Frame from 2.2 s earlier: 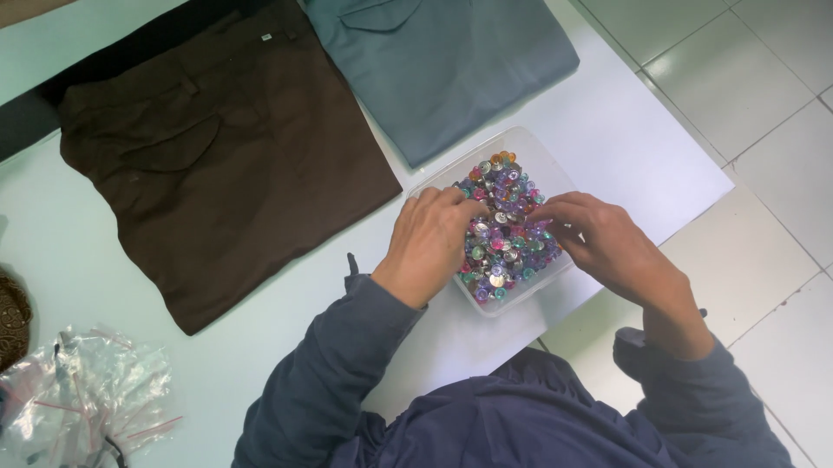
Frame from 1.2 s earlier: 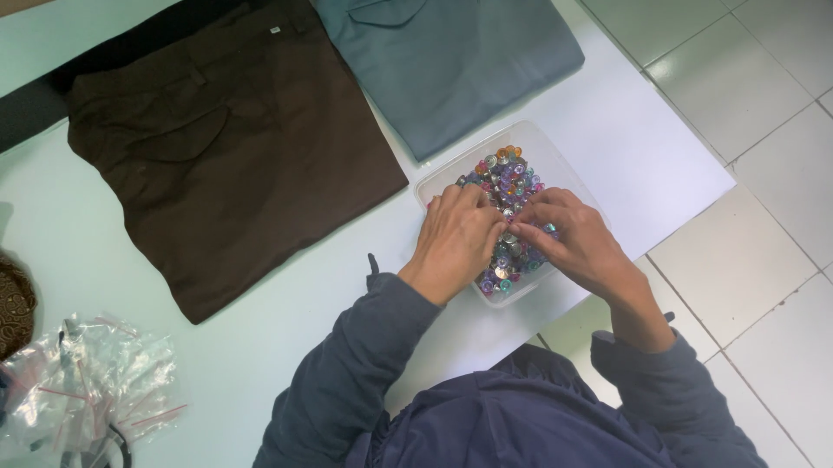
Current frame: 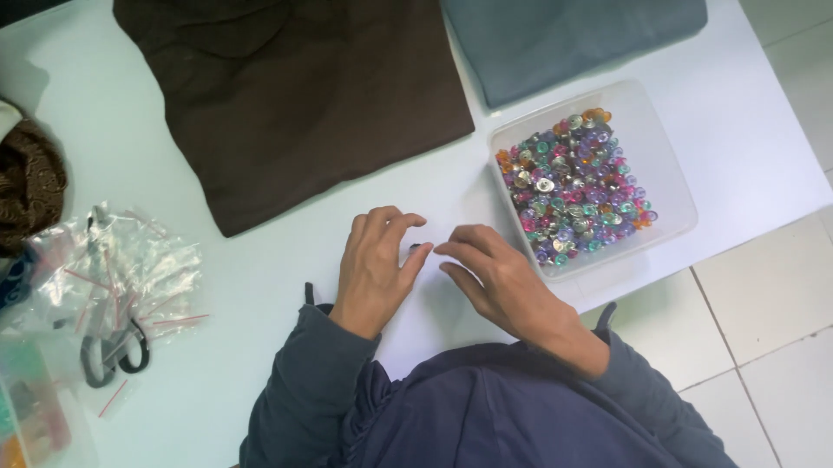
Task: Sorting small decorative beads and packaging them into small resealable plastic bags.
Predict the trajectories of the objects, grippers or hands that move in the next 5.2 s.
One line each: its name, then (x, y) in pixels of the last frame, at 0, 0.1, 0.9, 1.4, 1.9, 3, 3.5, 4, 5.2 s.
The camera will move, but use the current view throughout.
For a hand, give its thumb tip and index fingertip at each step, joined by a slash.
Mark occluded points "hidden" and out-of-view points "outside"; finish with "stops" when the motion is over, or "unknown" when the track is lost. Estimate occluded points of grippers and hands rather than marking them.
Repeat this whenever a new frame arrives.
silver metallic button: hidden hidden hidden (498, 240) (421, 243) stops
silver metallic button: hidden hidden hidden hidden hidden hidden hidden (567, 213) (418, 228)
left hand: (425, 247)/(420, 222) (465, 243)/(463, 220) (546, 240)/(542, 234) (483, 246)/(487, 235) (408, 247)/(410, 233) (539, 205)/(544, 201) (550, 209)/(549, 206) (559, 207)/(550, 210) (545, 207)/(550, 192)
right hand: (446, 264)/(439, 251) (481, 280)/(475, 269) (564, 242)/(566, 235) (502, 245)/(506, 233) (428, 240)/(429, 236) (571, 215)/(572, 198) (574, 212)/(577, 208) (567, 216)/(568, 210) (563, 203)/(564, 191)

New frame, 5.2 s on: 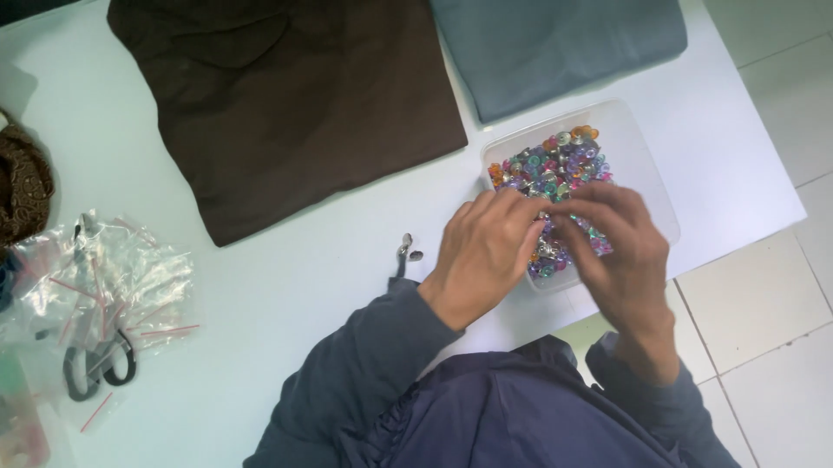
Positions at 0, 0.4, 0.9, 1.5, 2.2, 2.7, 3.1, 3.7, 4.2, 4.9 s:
silver metallic button: hidden hidden (538, 242) (418, 251) (411, 247) (411, 247) hidden hidden hidden hidden
silver metallic button: hidden hidden hidden hidden hidden hidden (470, 260) (423, 251) hidden hidden
left hand: (540, 221)/(544, 207) (553, 207)/(557, 198) (531, 253)/(538, 238) (395, 268)/(405, 242) (524, 223)/(527, 221) (533, 221)/(538, 216) (436, 259)/(464, 255) (392, 265)/(411, 250) (532, 197)/(541, 189) (525, 193)/(527, 188)
right hand: (557, 217)/(557, 206) (578, 200)/(581, 195) (541, 240)/(548, 236) (427, 245)/(429, 241) (559, 211)/(555, 201) (552, 216)/(559, 208) (479, 262)/(479, 251) (431, 252)/(429, 244) (580, 175)/(573, 165) (569, 195)/(562, 176)

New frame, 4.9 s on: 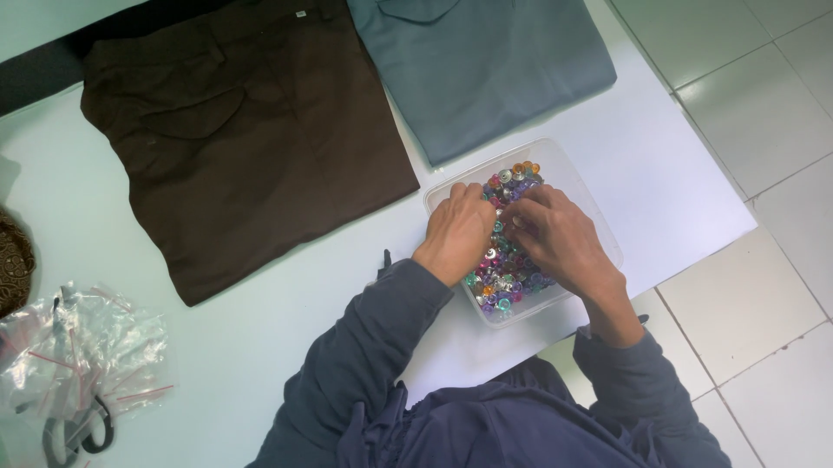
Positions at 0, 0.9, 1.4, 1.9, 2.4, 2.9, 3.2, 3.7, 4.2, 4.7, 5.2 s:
silver metallic button: hidden (392, 304) (377, 296) hidden hidden hidden hidden hidden hidden hidden hidden
silver metallic button: hidden hidden hidden hidden hidden (444, 253) (378, 299) hidden hidden hidden hidden
left hand: (474, 231)/(475, 227) (367, 303)/(380, 288) (365, 310)/(369, 286) (472, 241)/(478, 237) (482, 220)/(482, 218) (434, 263)/(425, 260) (364, 307)/(367, 287) (376, 308)/(377, 283) (482, 241)/(484, 244) (493, 225)/(481, 232) (500, 224)/(492, 226)
right hand: (512, 232)/(504, 214) (403, 305)/(392, 300) (394, 293)/(381, 287) (509, 221)/(500, 215) (512, 215)/(509, 217) (447, 258)/(451, 251) (388, 296)/(387, 291) (397, 295)/(388, 288) (508, 233)/(501, 226) (519, 224)/(509, 218) (501, 233)/(507, 223)

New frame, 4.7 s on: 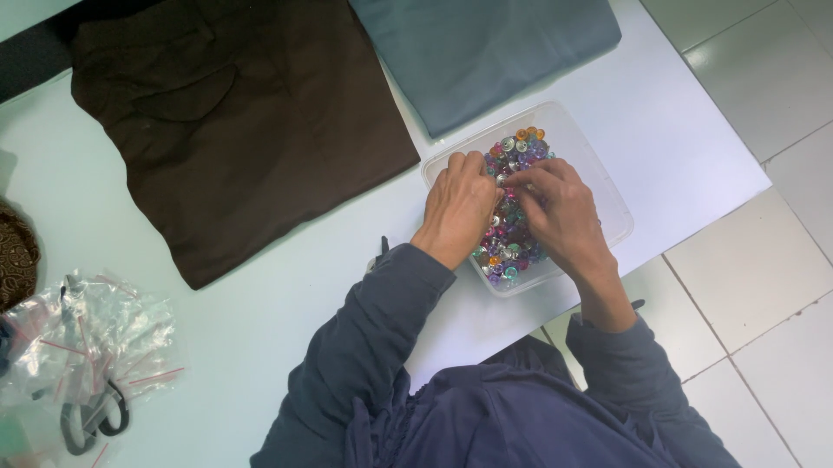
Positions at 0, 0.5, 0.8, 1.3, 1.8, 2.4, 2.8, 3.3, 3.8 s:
silver metallic button: hidden (506, 189) (447, 247) (385, 274) hidden hidden hidden hidden hidden
silver metallic button: hidden hidden hidden hidden hidden hidden (508, 203) (423, 266) (389, 264)
left hand: (494, 192)/(482, 199) (501, 187)/(492, 191) (425, 248)/(438, 239) (374, 287)/(372, 259) (435, 244)/(439, 234) (486, 212)/(482, 214) (495, 207)/(497, 205) (411, 269)/(412, 261) (374, 277)/(379, 265)
right hand: (520, 189)/(510, 183) (502, 196)/(508, 186) (450, 254)/(452, 243) (395, 270)/(393, 266) (476, 235)/(470, 228) (511, 205)/(515, 207) (513, 199)/(517, 204) (431, 260)/(433, 256) (394, 257)/(395, 254)

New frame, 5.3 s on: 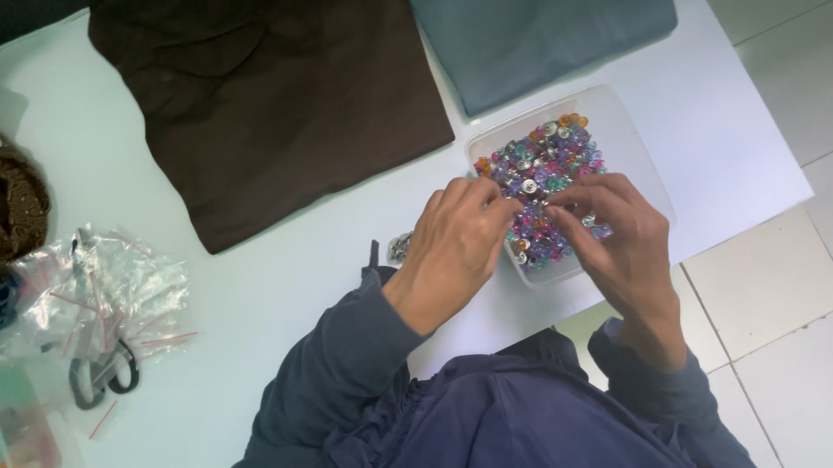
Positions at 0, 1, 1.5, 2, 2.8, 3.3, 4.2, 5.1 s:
small clear zip bag with red seal: hidden hidden hidden (112, 372) (124, 375) (301, 284) (342, 288) (354, 287)
left hand: (500, 219)/(513, 211) (413, 270)/(407, 239) (282, 315)/(278, 299) (114, 404)/(112, 391) (137, 398)/(41, 400) (357, 294)/(302, 243) (373, 290)/(333, 251) (393, 291)/(363, 247)
right hand: (542, 210)/(554, 201) (435, 256)/(432, 248) (312, 300)/(309, 290) (178, 361)/(174, 333) (138, 351)/(162, 348) (328, 273)/(337, 278) (378, 289)/(370, 273) (363, 292)/(364, 272)

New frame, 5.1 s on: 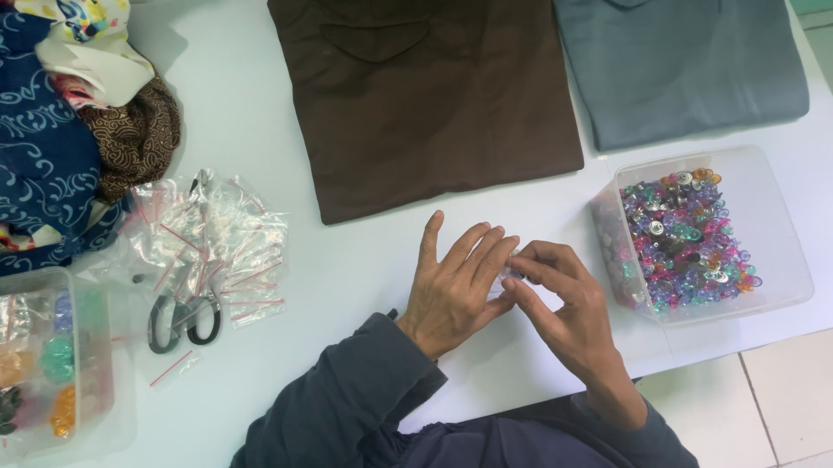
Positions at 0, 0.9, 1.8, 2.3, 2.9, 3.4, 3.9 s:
silver metallic button: hidden hidden hidden hidden (533, 272) (478, 281) (482, 288)
left hand: (531, 291)/(517, 240) (529, 270)/(519, 238) (540, 306)/(524, 245) (527, 281)/(512, 233) (516, 308)/(509, 260) (519, 303)/(514, 259) (520, 316)/(519, 267)
right hand: (508, 284)/(508, 265) (494, 305)/(511, 257) (492, 292)/(513, 256) (508, 297)/(517, 247) (536, 280)/(541, 271) (553, 268)/(551, 255) (550, 266)/(553, 261)

